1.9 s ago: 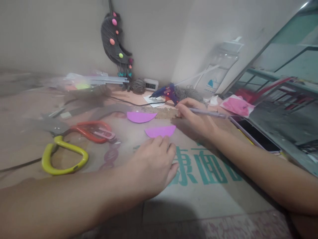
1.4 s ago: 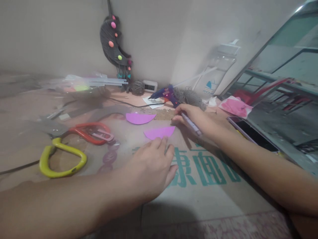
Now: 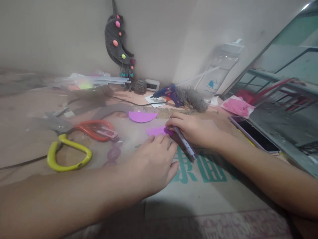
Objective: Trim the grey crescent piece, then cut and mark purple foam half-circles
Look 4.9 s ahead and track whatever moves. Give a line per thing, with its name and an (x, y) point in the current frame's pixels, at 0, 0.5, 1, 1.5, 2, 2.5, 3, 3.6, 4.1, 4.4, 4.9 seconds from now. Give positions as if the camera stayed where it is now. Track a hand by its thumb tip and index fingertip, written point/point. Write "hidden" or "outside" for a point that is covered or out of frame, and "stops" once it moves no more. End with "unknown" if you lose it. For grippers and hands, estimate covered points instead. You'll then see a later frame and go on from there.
light purple pen: (183, 141) (183, 141) (183, 138) (188, 139) (188, 142) (186, 140) (188, 138) (190, 139) (188, 136) (190, 138) (190, 141)

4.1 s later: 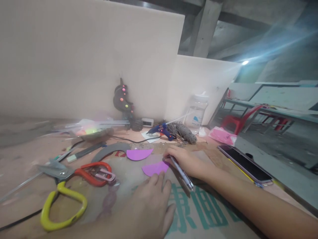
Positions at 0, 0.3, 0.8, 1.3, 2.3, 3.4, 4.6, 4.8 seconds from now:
light purple pen: (181, 171) (183, 173) (183, 176) (180, 177) (180, 172) (190, 150) (192, 156) (196, 155)
right hand: (166, 161)/(165, 162) (166, 164)/(164, 165) (165, 165)/(164, 166) (165, 164)/(163, 167) (165, 163)/(164, 165) (176, 138)/(165, 146) (174, 148)/(166, 152) (177, 144)/(169, 149)

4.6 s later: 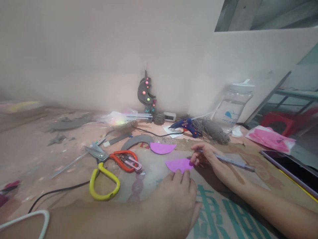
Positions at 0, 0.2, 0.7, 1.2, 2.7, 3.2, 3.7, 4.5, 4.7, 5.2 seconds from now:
light purple pen: (227, 160) (233, 159) (226, 158) (222, 157) hidden (219, 161) (219, 161) (215, 161) (213, 160) (214, 156)
left hand: (203, 204)/(192, 180) (201, 204)/(191, 182) (201, 203)/(192, 183) (200, 204)/(192, 184) (198, 205)/(194, 187) (199, 207)/(198, 186) (202, 208)/(196, 184) (208, 213)/(194, 186) (206, 211)/(192, 185) (201, 206)/(191, 181)

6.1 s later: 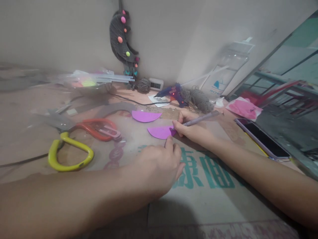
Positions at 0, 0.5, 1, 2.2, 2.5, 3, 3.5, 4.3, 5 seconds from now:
light purple pen: (198, 120) (199, 118) (198, 119) (197, 134) (192, 142) (186, 140) (192, 143) (191, 145) (196, 142)
right hand: (173, 122)/(181, 126) (176, 123)/(183, 126) (175, 121)/(182, 124) (176, 123)/(176, 122) (176, 130)/(174, 130) (176, 128)/(173, 129) (174, 128)/(172, 131) (179, 129)/(175, 131) (178, 128)/(175, 131)

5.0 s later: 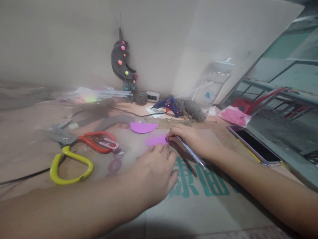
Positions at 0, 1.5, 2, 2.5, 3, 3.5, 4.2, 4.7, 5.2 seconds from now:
light purple pen: (190, 151) hidden (193, 134) (189, 132) (190, 129) (188, 130) (188, 128) (189, 127) (191, 125)
left hand: (178, 171)/(171, 159) (177, 170)/(171, 159) (177, 171)/(169, 155) (177, 171)/(169, 158) (176, 170)/(169, 158) (175, 171)/(169, 160) (171, 171)/(170, 159) (173, 170)/(170, 160) (176, 171)/(170, 159)

